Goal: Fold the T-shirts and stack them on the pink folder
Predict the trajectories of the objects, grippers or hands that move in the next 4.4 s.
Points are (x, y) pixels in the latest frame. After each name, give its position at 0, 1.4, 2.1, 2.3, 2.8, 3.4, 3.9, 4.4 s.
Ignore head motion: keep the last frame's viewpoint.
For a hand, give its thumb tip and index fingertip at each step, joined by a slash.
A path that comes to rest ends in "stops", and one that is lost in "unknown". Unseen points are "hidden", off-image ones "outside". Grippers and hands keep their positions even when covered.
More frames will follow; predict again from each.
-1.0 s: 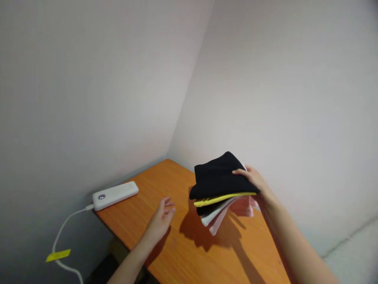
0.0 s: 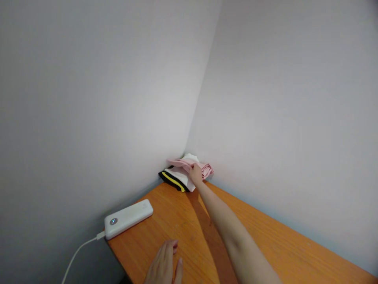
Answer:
pink T-shirt: (192, 167) outside outside outside outside outside outside outside
left hand: (177, 259)/(178, 245) (187, 254)/(182, 240) outside outside outside (228, 269)/(220, 255) outside outside
right hand: (189, 166)/(190, 168) outside unknown

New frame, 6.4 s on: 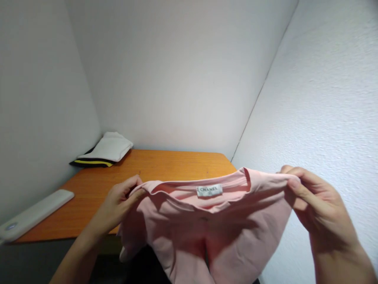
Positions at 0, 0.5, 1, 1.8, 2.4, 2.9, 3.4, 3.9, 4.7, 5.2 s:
pink T-shirt: (207, 230) (224, 212) (194, 183) (177, 188) (178, 185) (177, 195) (177, 194) (181, 192) stops
left hand: (147, 188)/(139, 198) (131, 162)/(126, 166) (130, 103)/(120, 95) (157, 160)/(154, 156) (158, 156)/(154, 152) (140, 172)/(136, 167) (143, 168)/(139, 163) (151, 189)/(147, 179) (167, 207)/(163, 192) (164, 206)/(160, 191)

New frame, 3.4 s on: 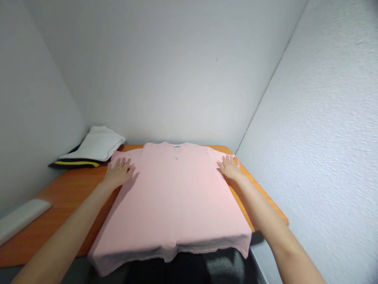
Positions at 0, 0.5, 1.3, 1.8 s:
left hand: (134, 168)/(130, 162) (143, 194)/(138, 182) (160, 217)/(156, 198) (157, 215)/(153, 196)
right hand: (218, 164)/(223, 158) (209, 192)/(214, 178) (215, 215)/(217, 196) (218, 211)/(222, 193)

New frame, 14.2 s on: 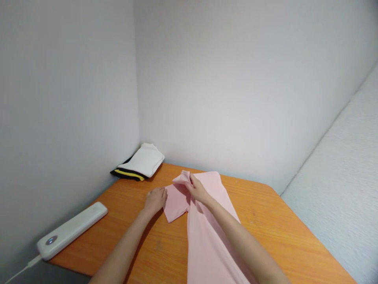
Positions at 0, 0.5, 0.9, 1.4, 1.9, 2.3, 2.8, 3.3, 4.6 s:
pink T-shirt: (206, 229) (207, 220) (203, 217) (209, 220) (228, 205) (213, 219) (216, 224) (225, 238) (232, 257)
left hand: (166, 191)/(166, 193) (168, 192)/(166, 191) (166, 187)/(165, 188) (166, 182)/(166, 185) (177, 162)/(174, 163) (175, 176)/(175, 177) (184, 197)/(183, 184) (188, 200)/(187, 189) outside
right hand: (187, 186)/(183, 184) (202, 173)/(199, 173) (184, 178)/(186, 178) (205, 179)/(206, 176) (245, 153)/(249, 155) (211, 177)/(213, 174) (211, 191)/(217, 183) (236, 228)/(232, 211) outside

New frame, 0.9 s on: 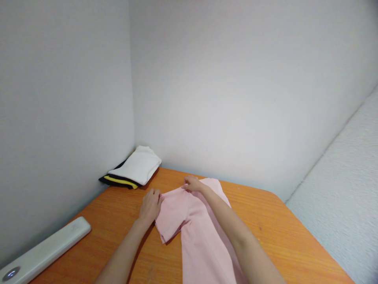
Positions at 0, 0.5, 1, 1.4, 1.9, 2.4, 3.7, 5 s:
pink T-shirt: (204, 235) (212, 241) (237, 232) (216, 238) (219, 244) (232, 266) outside outside
left hand: (162, 197)/(160, 199) (162, 193)/(161, 195) (174, 172)/(170, 172) (172, 184)/(172, 185) (183, 209)/(181, 193) (186, 212)/(185, 199) outside (198, 224)/(194, 212)
right hand: (183, 185)/(184, 185) (205, 187)/(207, 184) (252, 160)/(256, 162) (213, 186)/(214, 181) (213, 202)/(219, 192) (245, 254)/(238, 230) outside (221, 266)/(224, 237)

